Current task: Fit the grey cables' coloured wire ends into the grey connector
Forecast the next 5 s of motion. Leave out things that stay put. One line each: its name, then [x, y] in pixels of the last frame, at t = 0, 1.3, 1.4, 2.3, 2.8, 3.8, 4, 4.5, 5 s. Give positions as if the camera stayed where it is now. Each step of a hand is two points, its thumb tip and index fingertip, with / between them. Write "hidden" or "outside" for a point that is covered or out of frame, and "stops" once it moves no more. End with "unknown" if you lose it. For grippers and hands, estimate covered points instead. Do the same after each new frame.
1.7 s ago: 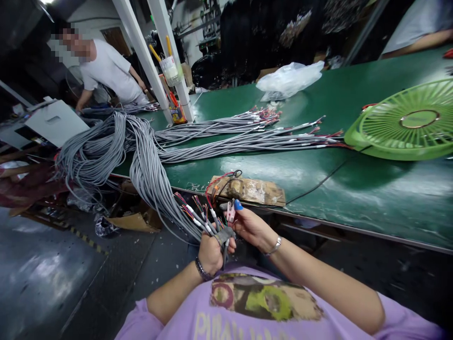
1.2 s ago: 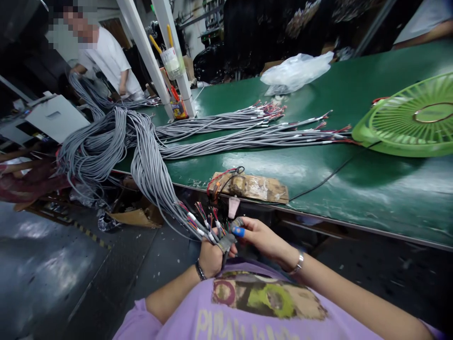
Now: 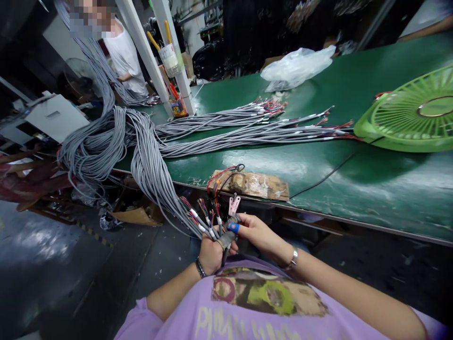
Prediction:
left hand: [234, 231]/[232, 236] [235, 223]/[234, 230] [235, 225]/[234, 233] [231, 222]/[232, 231] [231, 222]/[233, 232] [227, 224]/[229, 234] stops
right hand: [229, 224]/[232, 231] [240, 195]/[233, 208] [241, 194]/[233, 209] [238, 195]/[229, 204] [237, 194]/[229, 203] [237, 199]/[231, 205] [237, 198]/[232, 206] [235, 198]/[231, 202] [243, 198]/[239, 209]

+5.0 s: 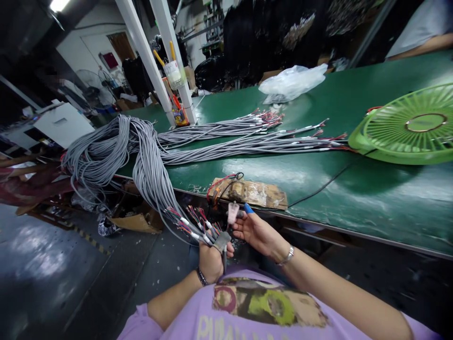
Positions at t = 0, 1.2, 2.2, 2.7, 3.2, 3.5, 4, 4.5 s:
left hand: [226, 232]/[229, 243] [227, 237]/[229, 248] [225, 235]/[226, 245] [227, 226]/[228, 235] [226, 231]/[227, 242] [226, 233]/[228, 240] [226, 237]/[227, 236] [230, 231]/[230, 227]
right hand: [242, 206]/[238, 217] [231, 235]/[231, 235] [240, 211]/[237, 221] [237, 201]/[230, 211] [246, 214]/[235, 223] [233, 232]/[240, 241] [240, 207]/[235, 217] [235, 203]/[230, 213]

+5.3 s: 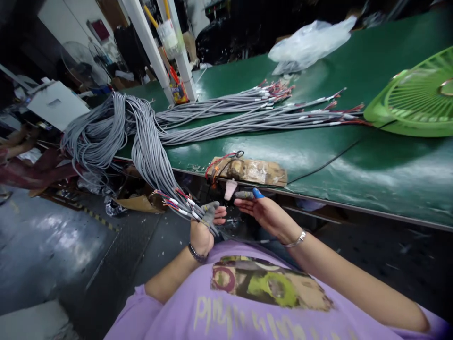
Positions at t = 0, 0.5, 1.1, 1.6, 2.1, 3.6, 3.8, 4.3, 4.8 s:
bundle of grey cables: [160, 174] [164, 187] [161, 196] [154, 184] [156, 187] [160, 166] stops
left hand: [215, 209]/[218, 206] [237, 235]/[234, 224] [241, 237]/[241, 228] [210, 222]/[218, 220] [229, 219]/[232, 215] [221, 206]/[221, 214] [222, 206]/[220, 214] [232, 220]/[228, 227] [233, 227]/[228, 234]
right hand: [253, 190]/[241, 200] [262, 226]/[256, 225] [240, 224]/[237, 223] [243, 219]/[243, 220] [226, 231]/[228, 233] [226, 208]/[231, 212] [226, 218]/[230, 222] [228, 213]/[232, 213] [226, 214]/[231, 218]

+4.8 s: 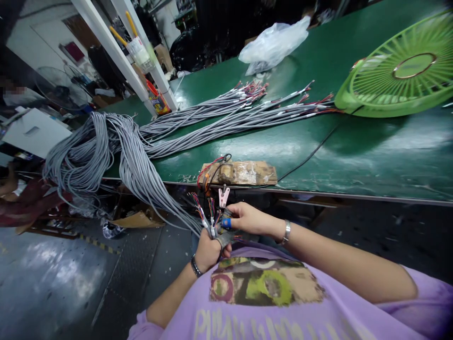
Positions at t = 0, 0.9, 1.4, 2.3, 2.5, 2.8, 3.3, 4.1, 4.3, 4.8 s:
left hand: [232, 235]/[228, 243] [234, 235]/[229, 244] [223, 222]/[221, 230] [219, 213]/[217, 219] [220, 211]/[220, 217] [222, 214]/[220, 219] [224, 216]/[221, 220] [221, 212]/[220, 219] [223, 211]/[222, 219] [225, 214]/[224, 222]
right hand: [222, 224]/[228, 225] [227, 227]/[228, 227] [225, 218]/[230, 221] [229, 188]/[221, 201] [227, 187]/[220, 198] stops

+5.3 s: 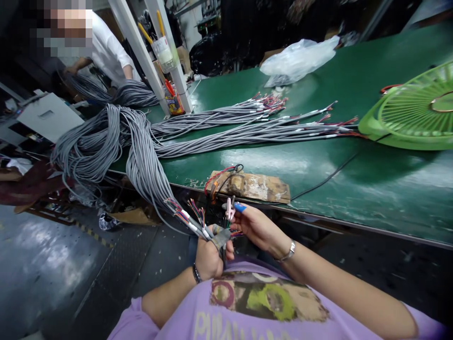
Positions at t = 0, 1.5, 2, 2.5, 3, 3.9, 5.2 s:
left hand: [228, 228]/[225, 236] [225, 223]/[224, 232] [227, 227]/[224, 235] [225, 230]/[223, 237] [228, 225]/[226, 233] [239, 242]/[232, 251] [228, 227]/[224, 237]
right hand: [234, 205]/[231, 210] [234, 202]/[228, 207] [236, 200]/[228, 205] [235, 203]/[227, 208] [235, 201]/[227, 206] [229, 234]/[233, 235] [238, 198]/[227, 209]

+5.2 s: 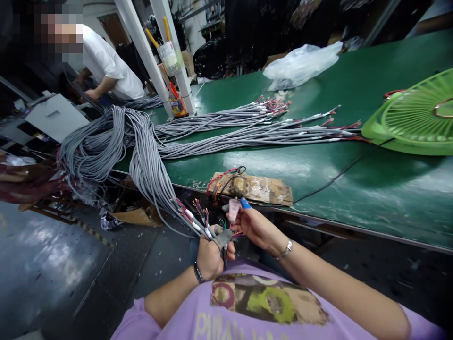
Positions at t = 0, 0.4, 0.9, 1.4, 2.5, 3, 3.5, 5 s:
left hand: [230, 228]/[226, 238] [233, 230]/[229, 237] [235, 227]/[230, 234] [232, 230]/[228, 237] [225, 234]/[224, 239] [218, 226]/[218, 234] [231, 230]/[228, 238] [232, 227]/[229, 233]
right hand: [240, 199]/[230, 210] [236, 205]/[234, 215] [239, 199]/[231, 210] [245, 200]/[235, 213] [225, 231]/[230, 233] [229, 233]/[235, 236] [238, 203]/[231, 213] [238, 202]/[231, 208]

